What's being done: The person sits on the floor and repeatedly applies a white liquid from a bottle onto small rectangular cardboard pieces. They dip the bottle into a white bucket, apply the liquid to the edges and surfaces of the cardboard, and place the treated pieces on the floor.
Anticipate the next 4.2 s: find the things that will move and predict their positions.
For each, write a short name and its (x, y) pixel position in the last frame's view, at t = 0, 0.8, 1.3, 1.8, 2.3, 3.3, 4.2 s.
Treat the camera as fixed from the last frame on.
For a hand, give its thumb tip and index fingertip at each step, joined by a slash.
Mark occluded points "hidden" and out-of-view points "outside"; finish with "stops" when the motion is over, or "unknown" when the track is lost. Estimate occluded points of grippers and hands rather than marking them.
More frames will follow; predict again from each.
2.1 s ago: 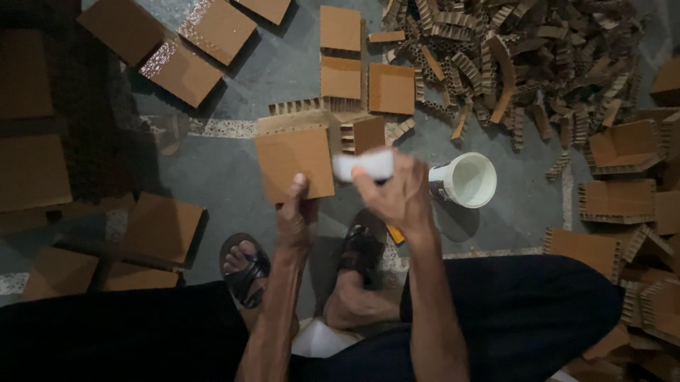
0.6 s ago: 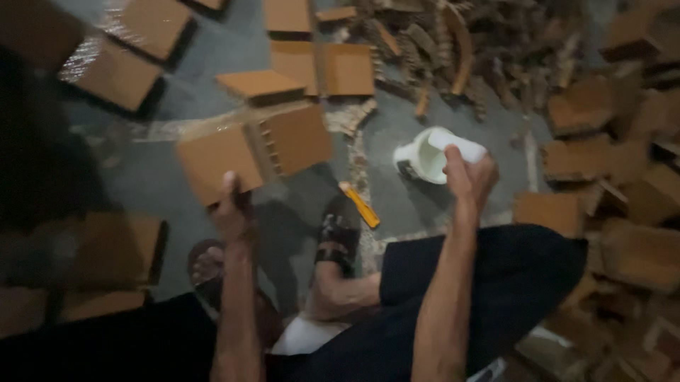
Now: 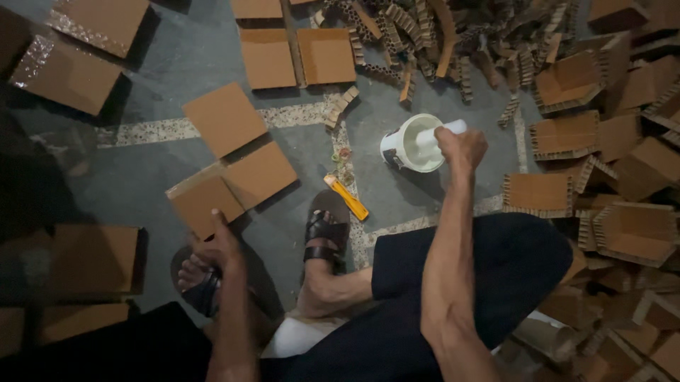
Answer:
white foam glue applicator: (440, 134) (260, 188) (230, 152) (260, 194) (229, 152) (228, 148) (259, 180)
three-panel L-shaped cardboard piece: (234, 164) (228, 158) (215, 156) (220, 156) (223, 170) (218, 165) (212, 163)
left hand: (215, 203)/(201, 215) (217, 198)/(204, 210) (214, 199)/(203, 207) (217, 199)/(203, 206) (219, 210)/(198, 213) (217, 204)/(194, 208) (252, 213)/(247, 194)
right hand: (440, 128)/(453, 136) (256, 194)/(265, 181) (224, 156)/(231, 148) (254, 197)/(259, 191) (221, 154)/(227, 145) (222, 154)/(229, 146) (255, 181)/(254, 169)

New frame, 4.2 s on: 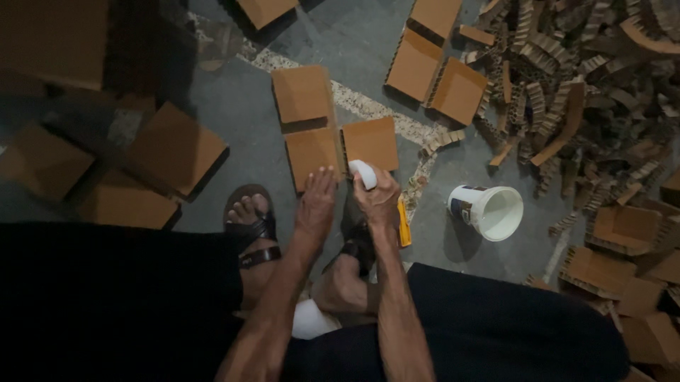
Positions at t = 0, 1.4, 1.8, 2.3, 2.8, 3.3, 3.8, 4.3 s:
white foam glue applicator: (362, 174) (357, 140) (370, 168) (363, 180) (363, 174) (390, 158) (388, 65) (428, 143)
three-panel L-shaped cardboard piece: (326, 136) (328, 134) (328, 134) (328, 134) (328, 134) (322, 135) (323, 84) (355, 67)
left hand: (327, 195)/(333, 177) (324, 199)/(333, 179) (325, 199)/(334, 176) (324, 199)/(333, 177) (325, 199)/(334, 176) (317, 180)/(284, 167) (345, 146)/(326, 126) (304, 148)/(281, 126)
right hand: (358, 173)/(364, 162) (352, 142)/(361, 130) (361, 170)/(373, 162) (356, 183)/(366, 174) (354, 175)/(366, 168) (386, 157)/(396, 157) (382, 69)/(394, 60) (425, 146)/(424, 140)

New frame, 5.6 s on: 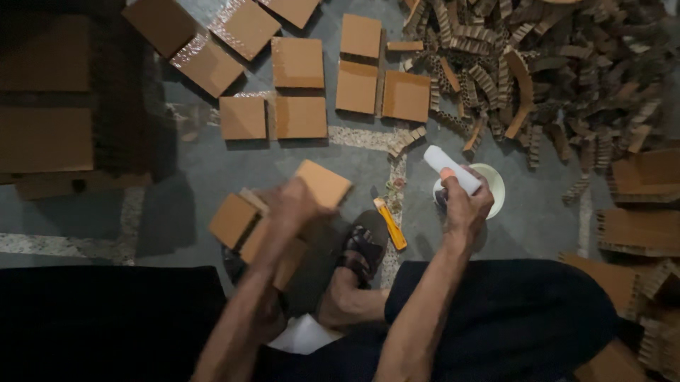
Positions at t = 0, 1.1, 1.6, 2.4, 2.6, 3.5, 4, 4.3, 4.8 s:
white foam glue applicator: (453, 171) (488, 185) (481, 195) (353, 200) (357, 208) (363, 198) (359, 217) (354, 171) (448, 192)
three-panel L-shaped cardboard piece: (278, 225) (306, 221) (308, 194) (282, 172) (277, 168) (286, 173) (279, 166) (291, 171) (294, 164)
left hand: (353, 207)/(343, 196) (294, 236)/(293, 240) (286, 206)/(276, 211) (256, 180)/(261, 166) (247, 182)/(256, 165) (262, 183)/(272, 166) (251, 181)/(255, 163) (265, 183)/(277, 165) (260, 179)/(277, 170)
right hand: (444, 177)/(455, 171) (482, 181)/(493, 192) (499, 185)/(493, 195) (349, 206)/(354, 196) (353, 214)/(356, 204) (361, 203)/(360, 194) (355, 225)/(355, 211) (348, 172)/(349, 159) (444, 203)/(460, 194)

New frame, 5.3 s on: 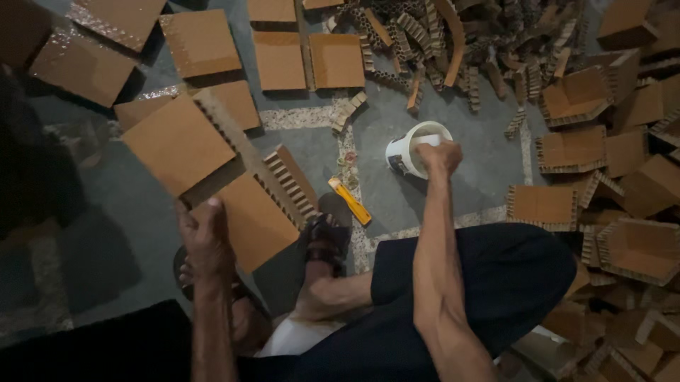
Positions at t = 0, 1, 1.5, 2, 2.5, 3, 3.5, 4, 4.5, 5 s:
white foam glue applicator: (427, 143) (397, 152) (290, 154) (295, 178) (288, 119) (309, 111) (332, 143) (323, 168) (313, 143) (314, 218)
three-panel L-shaped cardboard piece: (236, 183) (251, 195) (253, 202) (249, 201) (262, 207) (275, 207) (276, 209) (278, 207) (272, 208) (227, 193)
left hand: (212, 200)/(196, 178) (208, 195)/(213, 181) (212, 197)/(208, 174) (209, 201)/(198, 176) (220, 204)/(232, 189) (234, 202)/(246, 191) (237, 199)/(252, 196) (239, 203)/(248, 191) (236, 202)/(234, 180) (184, 203)/(191, 179)
right hand: (420, 144)/(432, 143) (410, 150)/(401, 146) (285, 157)/(292, 145) (292, 183)/(302, 177) (287, 127)/(295, 118) (309, 117)/(313, 111) (334, 148)/(336, 146) (321, 173)/(324, 160) (305, 148)/(315, 131) (316, 224)/(317, 211)

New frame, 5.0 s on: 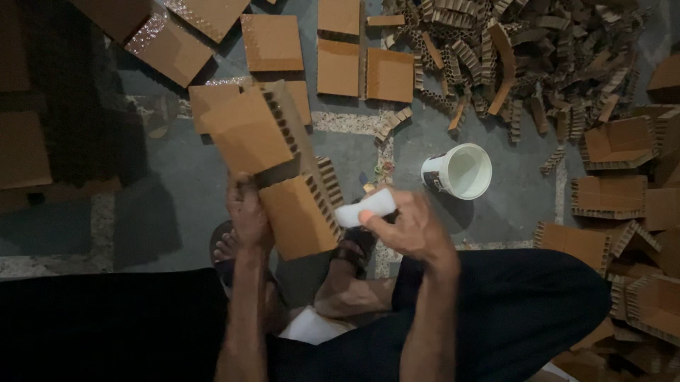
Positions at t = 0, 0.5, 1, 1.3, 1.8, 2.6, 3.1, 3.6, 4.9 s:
white foam glue applicator: (364, 208) (494, 164) (500, 160) (470, 183) (349, 169) (357, 170) (343, 193) (337, 200) (474, 169)
three-panel L-shaped cardboard piece: (284, 172) (266, 173) (268, 156) (301, 150) (305, 151) (300, 154) (291, 154) (287, 155) (295, 174)
left hand: (246, 174)/(253, 154) (215, 173)/(239, 150) (225, 176)/(237, 161) (281, 183)/(279, 168) (290, 186)/(290, 173) (284, 185)/(287, 171) (272, 181)/(282, 165) (269, 183)/(277, 167) (270, 213)/(247, 217)
right hand: (367, 214)/(367, 203) (489, 162)/(499, 167) (498, 157)/(500, 169) (474, 171)/(473, 179) (345, 170)/(351, 164) (349, 172)/(359, 164) (336, 199)/(342, 192) (336, 210)/(341, 202) (480, 165)/(480, 171)

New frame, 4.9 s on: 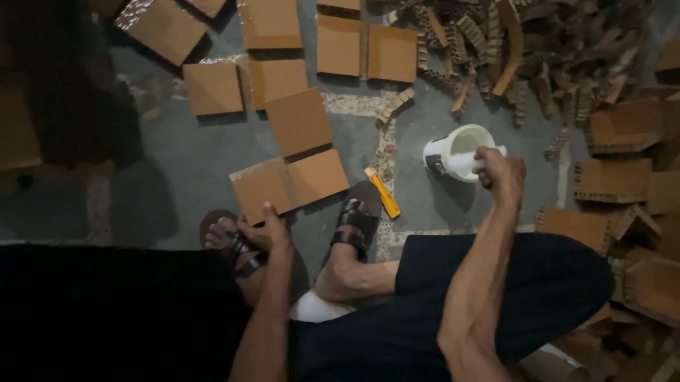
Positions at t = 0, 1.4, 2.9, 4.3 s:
white foam glue applicator: (473, 159) (304, 180) (269, 120) (468, 157)
three-panel L-shaped cardboard piece: (292, 162) (292, 154) (282, 182) (280, 160)
left hand: (267, 202)/(243, 206) (271, 191)/(250, 201) (269, 215)/(231, 203) (273, 181)/(222, 176)
right hand: (479, 154)/(479, 161) (294, 181)/(306, 178) (264, 121)/(271, 120) (461, 159)/(478, 162)

